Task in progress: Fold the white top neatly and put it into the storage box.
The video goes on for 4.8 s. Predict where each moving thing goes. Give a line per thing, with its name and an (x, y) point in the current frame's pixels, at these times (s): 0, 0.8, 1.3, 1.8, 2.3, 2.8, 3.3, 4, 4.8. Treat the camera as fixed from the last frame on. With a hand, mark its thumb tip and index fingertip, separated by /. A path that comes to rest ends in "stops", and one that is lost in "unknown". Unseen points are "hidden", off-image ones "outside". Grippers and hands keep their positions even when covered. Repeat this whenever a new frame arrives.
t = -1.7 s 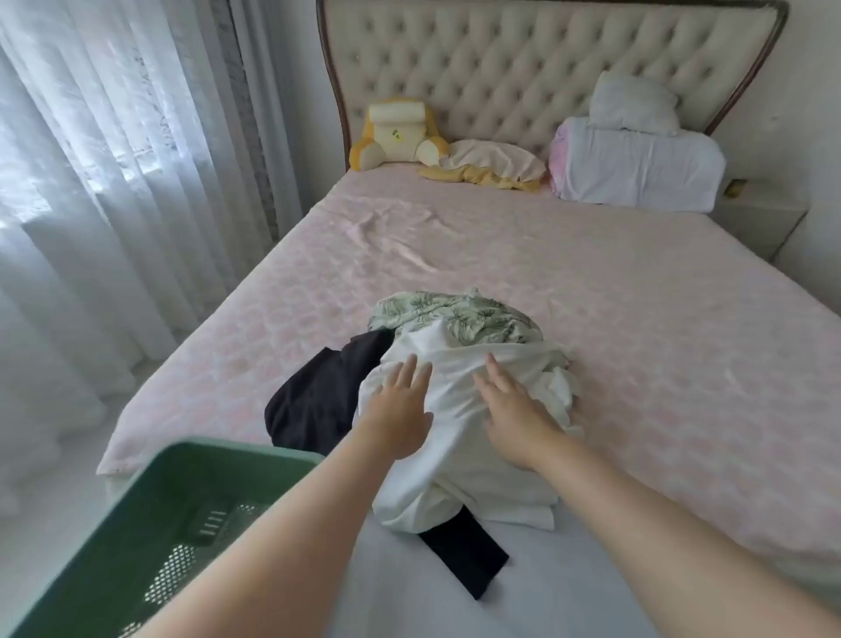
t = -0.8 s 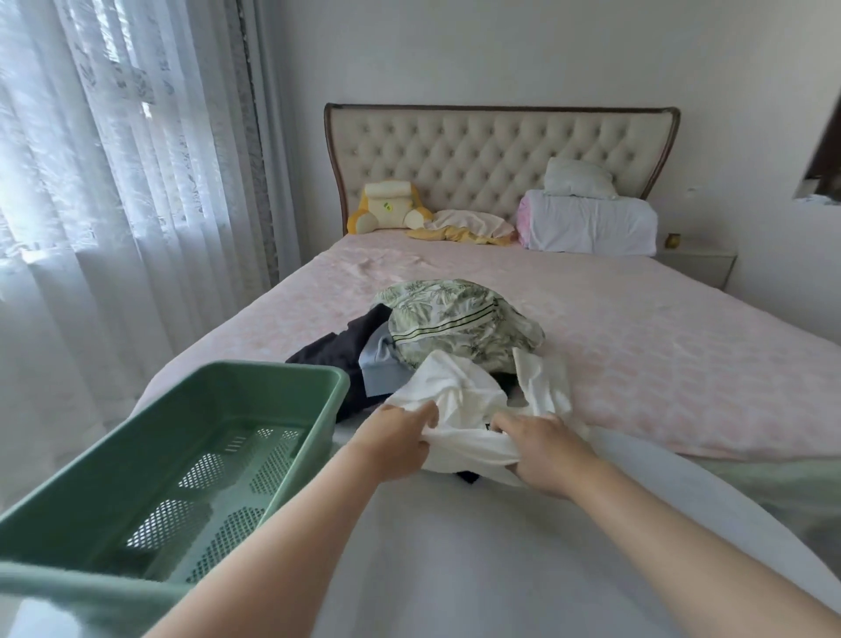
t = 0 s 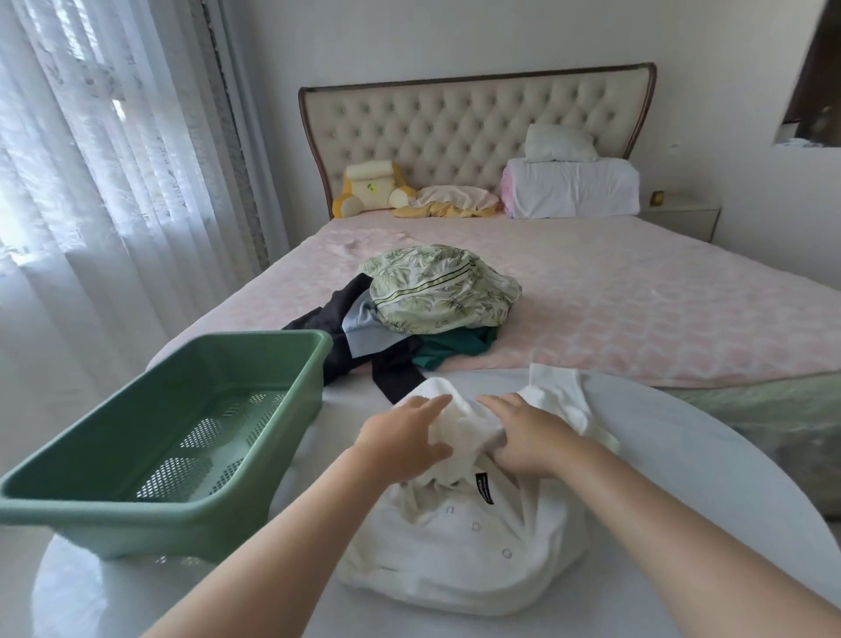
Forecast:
white hooded top: (467, 502) (445, 487) (479, 519) (472, 543) (454, 507) (483, 508) (499, 494) (499, 487) (480, 471)
left hand: (450, 443)/(450, 396) (382, 352)/(367, 301) (440, 498)/(447, 425) (386, 433)/(402, 402) (359, 375)/(366, 381) (429, 419)/(434, 399) (443, 519)/(450, 441) (457, 519)/(488, 492) (415, 497)/(441, 497)
right hand: (492, 444)/(476, 400) (462, 395)/(438, 364) (510, 474)/(508, 472) (469, 443)/(491, 458) (492, 352)/(493, 371) (490, 407)/(493, 391) (544, 373)/(537, 394) (488, 462)/(501, 464) (465, 496)/(477, 451)

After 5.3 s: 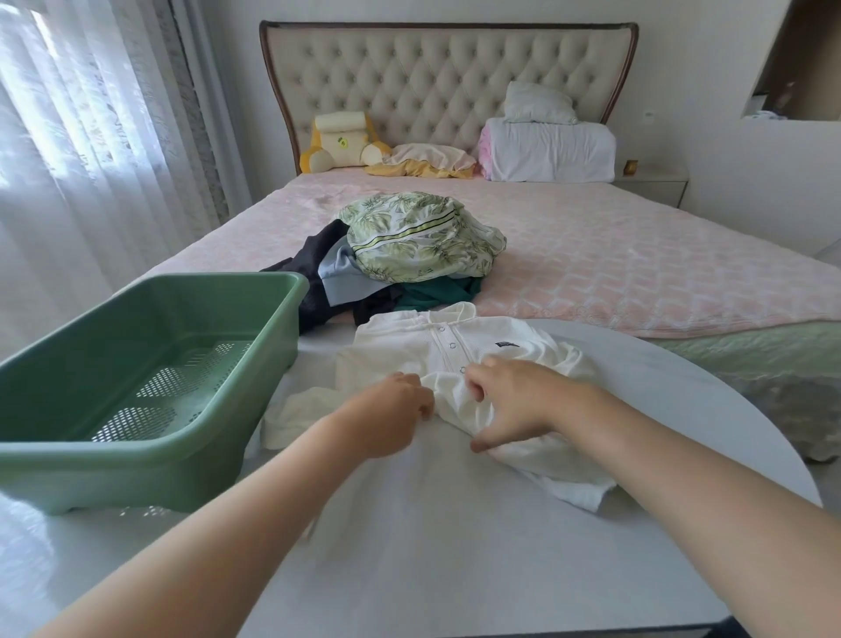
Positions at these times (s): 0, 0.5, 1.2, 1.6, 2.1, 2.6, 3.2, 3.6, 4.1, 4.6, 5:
white hooded top: (453, 395) (467, 377) (452, 385) (464, 381) (442, 410) (430, 425) (409, 449) (416, 467) (438, 468) (463, 448) (468, 444)
left hand: (405, 410)/(426, 415) (363, 346)/(396, 334) (523, 451)/(493, 430) (440, 331)/(449, 348) (383, 370)/(381, 381) (380, 332)/(386, 353) (319, 366)/(336, 372) (399, 386)/(415, 385) (421, 434)/(398, 417) (480, 365)/(490, 336) (453, 341)/(456, 334)
right hand: (475, 448)/(478, 398) (513, 361)/(509, 374) (496, 388)/(491, 388) (502, 400)/(491, 342) (486, 342)/(485, 349) (453, 315)/(495, 311) (466, 364)/(432, 378) (468, 390)/(463, 385) (518, 377)/(513, 357) (591, 351)/(583, 357) (580, 373)/(609, 344)

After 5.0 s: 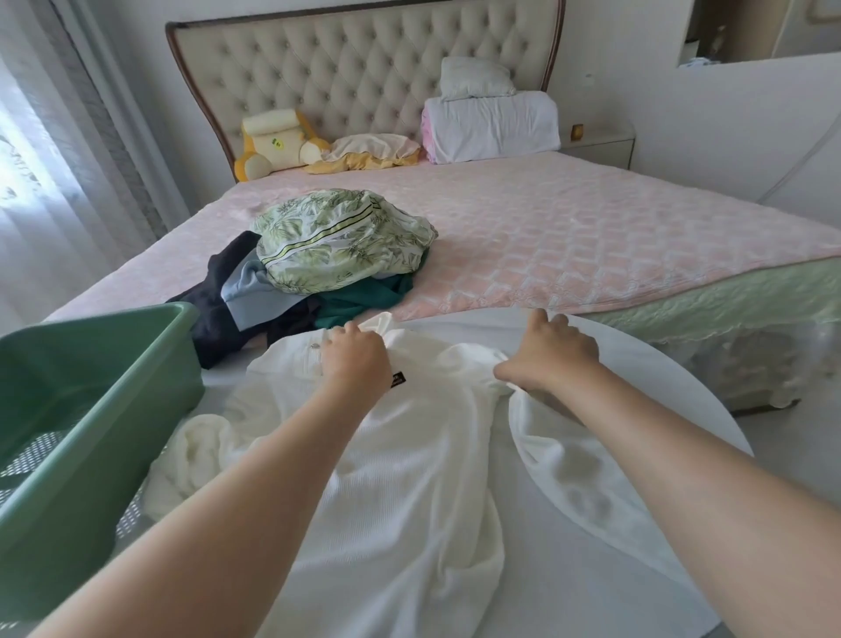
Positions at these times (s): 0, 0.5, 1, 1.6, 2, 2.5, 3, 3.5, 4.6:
white hooded top: (394, 467) (398, 474) (405, 463) (419, 454) (411, 449) (393, 456) (380, 447) (403, 451) (414, 453)
left hand: (367, 354)/(374, 343) (484, 451)/(476, 369) (422, 383)/(410, 342) (347, 320)/(360, 307) (326, 327)/(320, 331) (321, 360)/(321, 358) (249, 318)/(244, 280) (335, 363)/(336, 304) (323, 358)/(327, 366)
right hand: (505, 369)/(535, 331) (555, 338)/(573, 346) (448, 394)/(443, 359) (462, 329)/(459, 317) (426, 344)/(418, 344) (355, 313)/(354, 312) (393, 293)/(390, 290) (403, 347)/(390, 328) (400, 336)/(407, 337)

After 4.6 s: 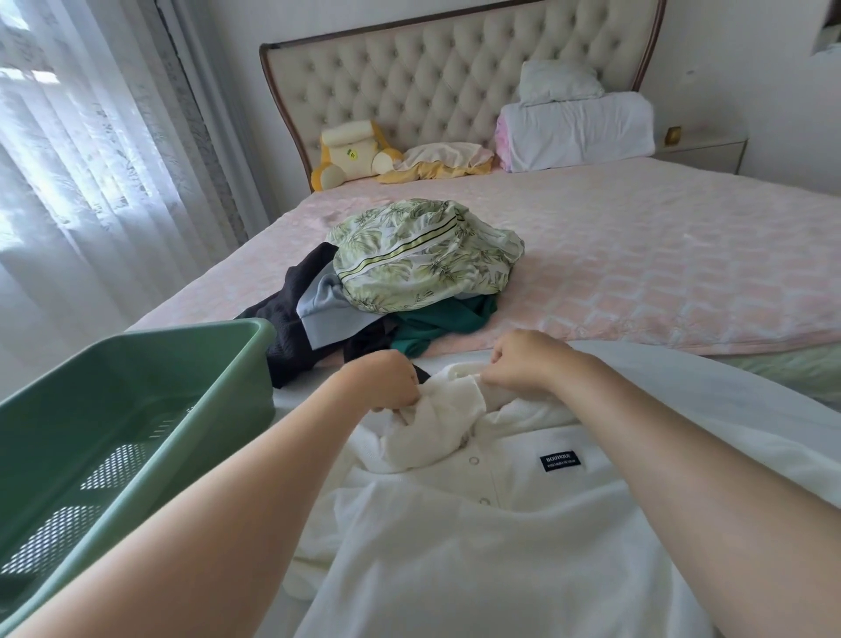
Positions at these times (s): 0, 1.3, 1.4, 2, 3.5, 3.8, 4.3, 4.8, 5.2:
white hooded top: (506, 520) (491, 481) (490, 479) (498, 474) (475, 468) (481, 465) (492, 481) (487, 543) (469, 569)
left hand: (402, 390)/(405, 399) (387, 330)/(383, 304) (414, 353)/(422, 347) (429, 396)/(429, 357) (377, 615)/(406, 588) (302, 554)/(306, 544) (326, 478)/(350, 482) (371, 569)/(376, 596) (355, 611)/(362, 614)
right hand: (491, 372)/(502, 375) (493, 381)/(501, 348) (497, 376)/(509, 342) (475, 397)/(491, 355) (465, 474)/(440, 488) (507, 458)/(530, 462) (494, 466)/(477, 452) outside/(385, 601) outside/(388, 624)

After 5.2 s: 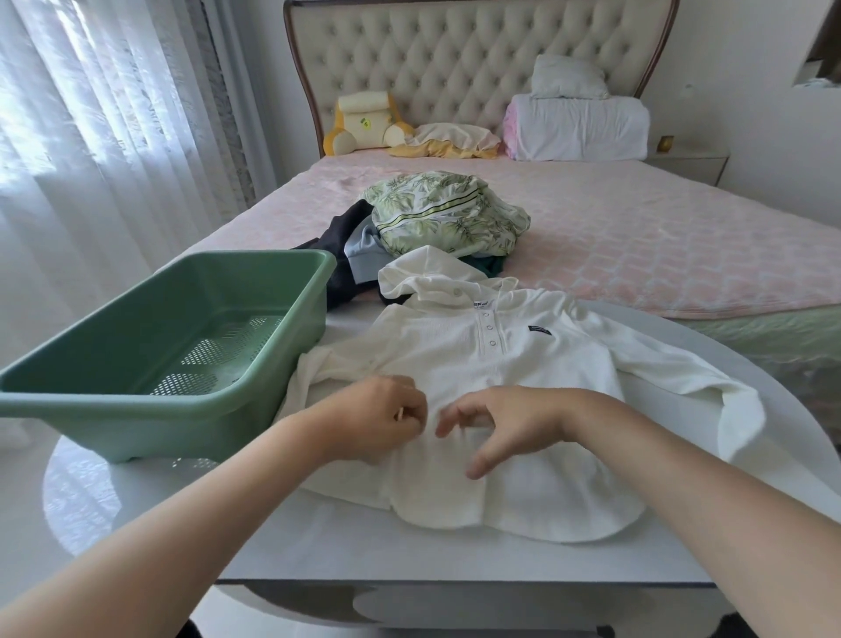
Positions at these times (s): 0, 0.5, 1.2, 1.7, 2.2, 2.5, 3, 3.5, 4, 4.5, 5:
white hooded top: (493, 401) (489, 394) (491, 367) (503, 369) (496, 369) (491, 372) (487, 405) (483, 412) (491, 424) (477, 429) (476, 426)
left hand: (420, 422)/(422, 426) (383, 366)/(387, 389) (420, 355)/(431, 323) (473, 401)/(497, 406) (388, 384)/(420, 366) (422, 412)/(428, 409) (425, 451)/(422, 475) (388, 369)/(410, 368) (414, 454)/(412, 483) (360, 366)/(367, 369) (422, 401)/(428, 368)
right hand: (466, 474)/(436, 435) (449, 448)/(468, 411) (549, 325)/(553, 340) (538, 393)/(525, 399) (563, 368)/(524, 367) (532, 429)/(510, 415) (563, 453)/(559, 479) (560, 423)/(558, 415) (526, 463)/(552, 497) (468, 425)/(481, 372) (475, 410)/(492, 352)

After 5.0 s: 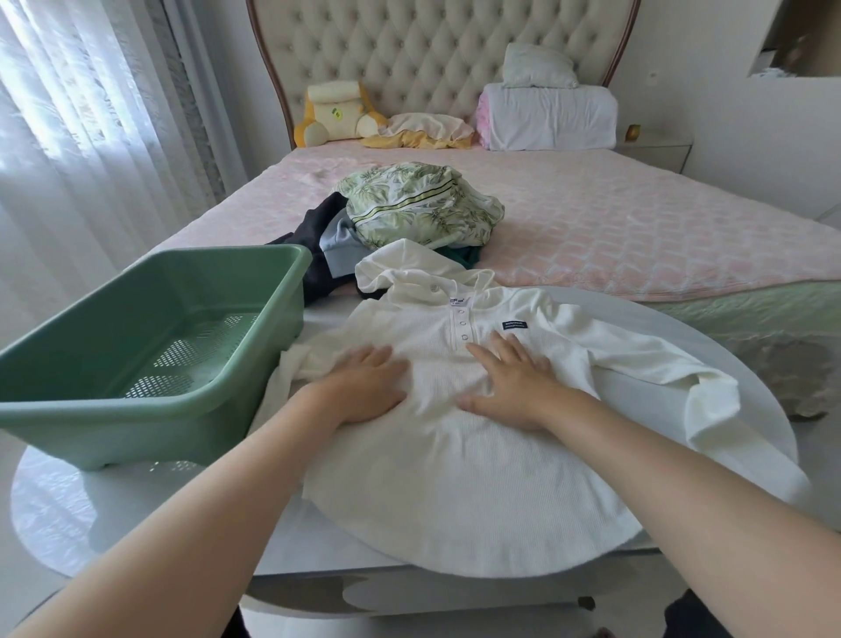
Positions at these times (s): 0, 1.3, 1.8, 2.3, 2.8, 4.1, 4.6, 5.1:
white hooded top: (457, 414) (462, 411) (463, 407) (481, 436) (472, 447) (477, 447) (468, 449) (469, 452)
left hand: (403, 393)/(408, 360) (402, 289)/(411, 284) (424, 293)/(425, 278) (438, 414)/(454, 394) (422, 421)/(424, 394) (388, 395)/(424, 410) (359, 338)/(391, 331) (446, 345)/(464, 347)
right hand: (456, 399)/(470, 341) (444, 302)/(441, 280) (451, 294)/(460, 291) (497, 395)/(508, 386) (458, 428)/(444, 395) (455, 429)/(501, 421) (460, 383)/(459, 382) (510, 342)/(480, 351)

